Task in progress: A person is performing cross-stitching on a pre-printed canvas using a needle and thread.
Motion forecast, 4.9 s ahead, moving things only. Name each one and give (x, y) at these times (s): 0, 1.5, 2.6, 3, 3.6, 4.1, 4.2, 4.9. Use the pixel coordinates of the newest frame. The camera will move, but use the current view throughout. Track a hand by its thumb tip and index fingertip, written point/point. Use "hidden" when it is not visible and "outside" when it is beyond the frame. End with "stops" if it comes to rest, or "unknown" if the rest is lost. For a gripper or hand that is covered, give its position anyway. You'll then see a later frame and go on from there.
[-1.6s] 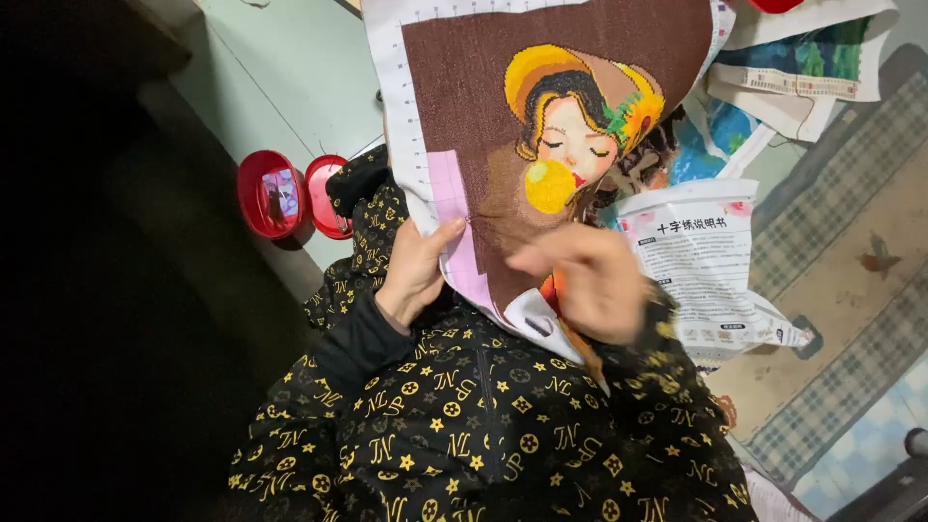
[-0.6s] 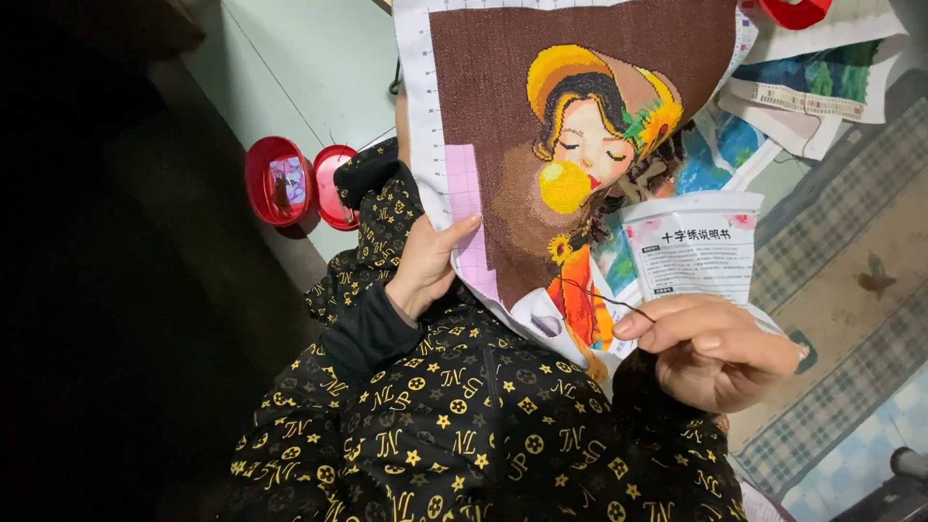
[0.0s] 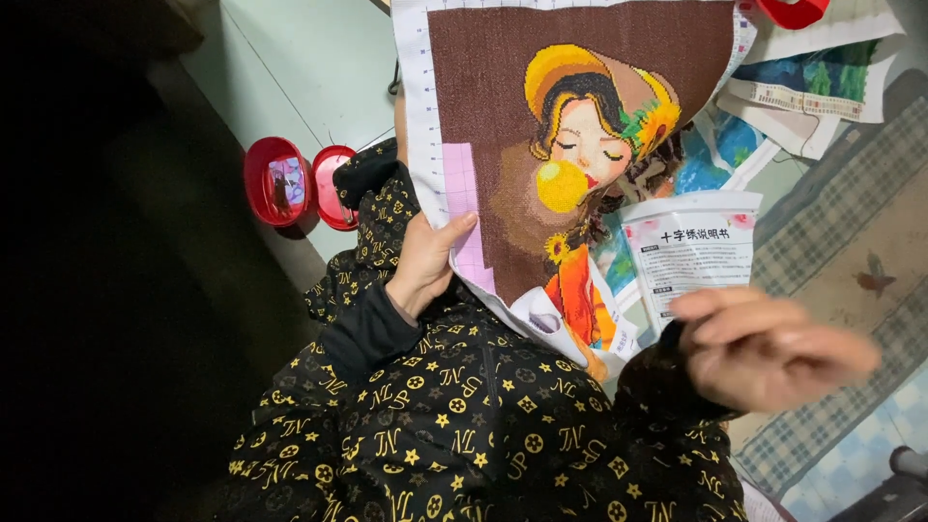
needle with brown thread: (673, 313) (484, 222) (484, 219) (484, 220) (491, 221) (494, 226) (493, 224) (510, 218)
right hand: (776, 340)/(797, 342) (499, 226)/(487, 221) (499, 223)/(488, 219) (502, 224)/(490, 220) (501, 217)/(493, 218) (507, 221)/(499, 222) (502, 222)/(497, 220) (500, 476)/(463, 473)

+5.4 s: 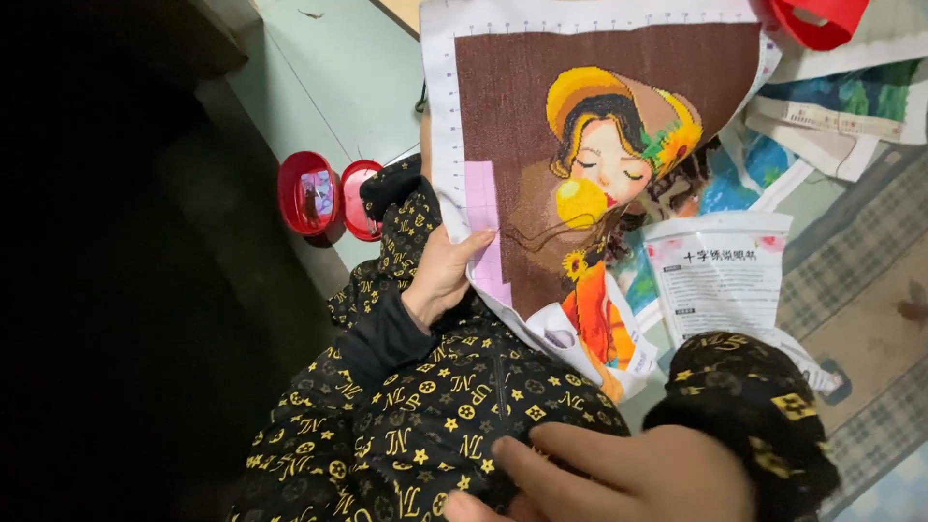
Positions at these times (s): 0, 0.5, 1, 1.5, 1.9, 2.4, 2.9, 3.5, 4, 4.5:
needle with brown thread: (534, 238) (489, 237) (514, 245) (739, 313) (502, 252) (509, 238) (508, 239) (513, 239) stops
right hand: (502, 460)/(470, 458) (489, 248)/(482, 237) (548, 242)/(547, 247) (758, 339)/(804, 326) (519, 259)/(503, 256) (523, 241)/(512, 235) stops

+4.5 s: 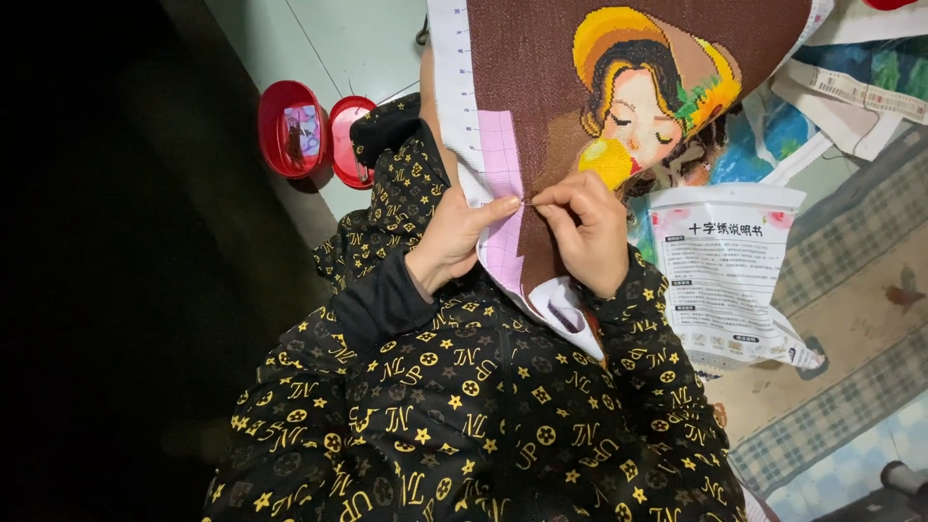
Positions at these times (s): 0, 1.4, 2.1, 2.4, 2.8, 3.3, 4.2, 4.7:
needle with brown thread: (528, 203) (527, 202) (529, 203) (530, 205) (530, 207) (528, 204) (521, 220) (528, 207)
right hand: (542, 201)/(536, 201) (553, 211)/(533, 199) (541, 202)/(537, 202) (550, 201)/(539, 203) (553, 203)/(539, 206) (536, 205)/(531, 200) (537, 232)/(525, 227) (552, 212)/(535, 206)

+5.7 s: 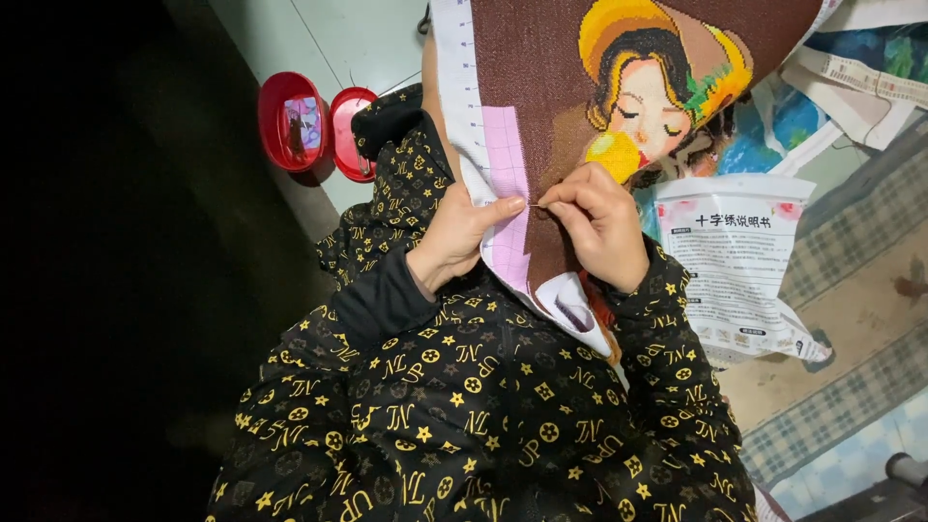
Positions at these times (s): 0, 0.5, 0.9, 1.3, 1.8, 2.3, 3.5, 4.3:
needle with brown thread: (534, 204) (529, 202) (680, 223) (553, 227) (525, 203) (526, 205) (520, 210) (617, 76)
left hand: (527, 205)/(520, 182) (529, 205)/(523, 180) (511, 208)/(515, 184) (519, 202)/(511, 183) (519, 203)/(510, 186) (521, 205)/(511, 187) (524, 206)/(518, 184) (501, 204)/(506, 184)
right hand: (552, 199)/(543, 202) (536, 205)/(529, 197) (804, 278)/(716, 273) (572, 234)/(564, 230) (545, 209)/(534, 203) (541, 208)/(531, 204) (535, 203)/(526, 204) outside

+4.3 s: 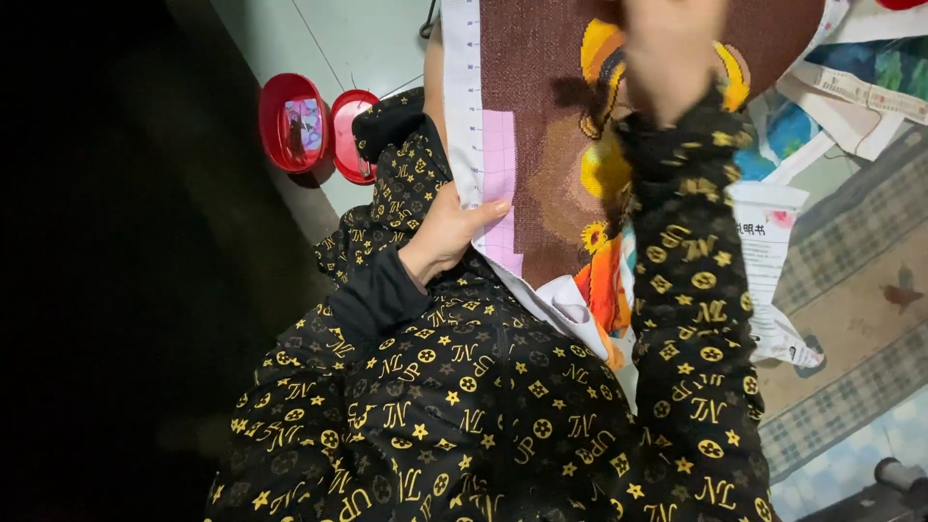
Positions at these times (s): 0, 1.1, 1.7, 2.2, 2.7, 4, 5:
cross-stitch canvas with woman's portrait: (592, 138) (600, 143) (605, 155) stops
needle with brown thread: (618, 87) (512, 236) (521, 231) (655, 139) hidden (670, 384) (530, 219)
left hand: (501, 209)/(507, 190) (503, 121)/(501, 124) (513, 165)/(510, 149) (515, 228)/(521, 202) (515, 225)/(518, 199) (514, 222)/(518, 200) (524, 221)/(514, 204)
right hand: outside (508, 262)/(490, 267) (521, 260)/(515, 258) (708, 136)/(710, 131) outside (728, 397)/(735, 407) (551, 228)/(537, 218)

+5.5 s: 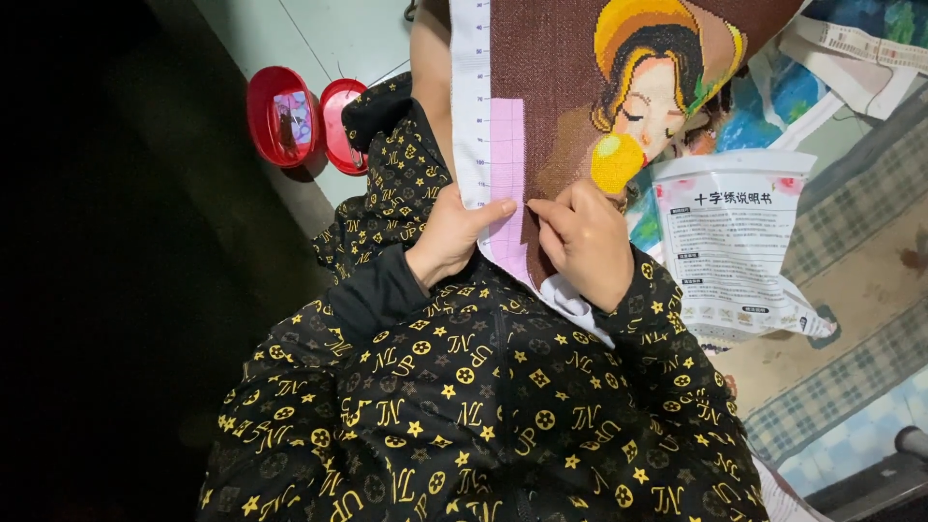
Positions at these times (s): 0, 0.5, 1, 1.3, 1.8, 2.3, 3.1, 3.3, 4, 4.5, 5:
needle with brown thread: (525, 204) (532, 205) (534, 208) (531, 210) (539, 207) (528, 221) (528, 209) (529, 209) (531, 213) (587, 205) (525, 220)
right hand: (546, 214)/(530, 205) (548, 202)/(539, 203) (553, 205)/(542, 208) (549, 206)/(541, 206) (618, 217)/(606, 207) (544, 228)/(532, 222) (548, 218)/(533, 209) (545, 214)/(533, 207) (545, 211)/(538, 210) (652, 208)/(640, 211) (536, 229)/(528, 223)

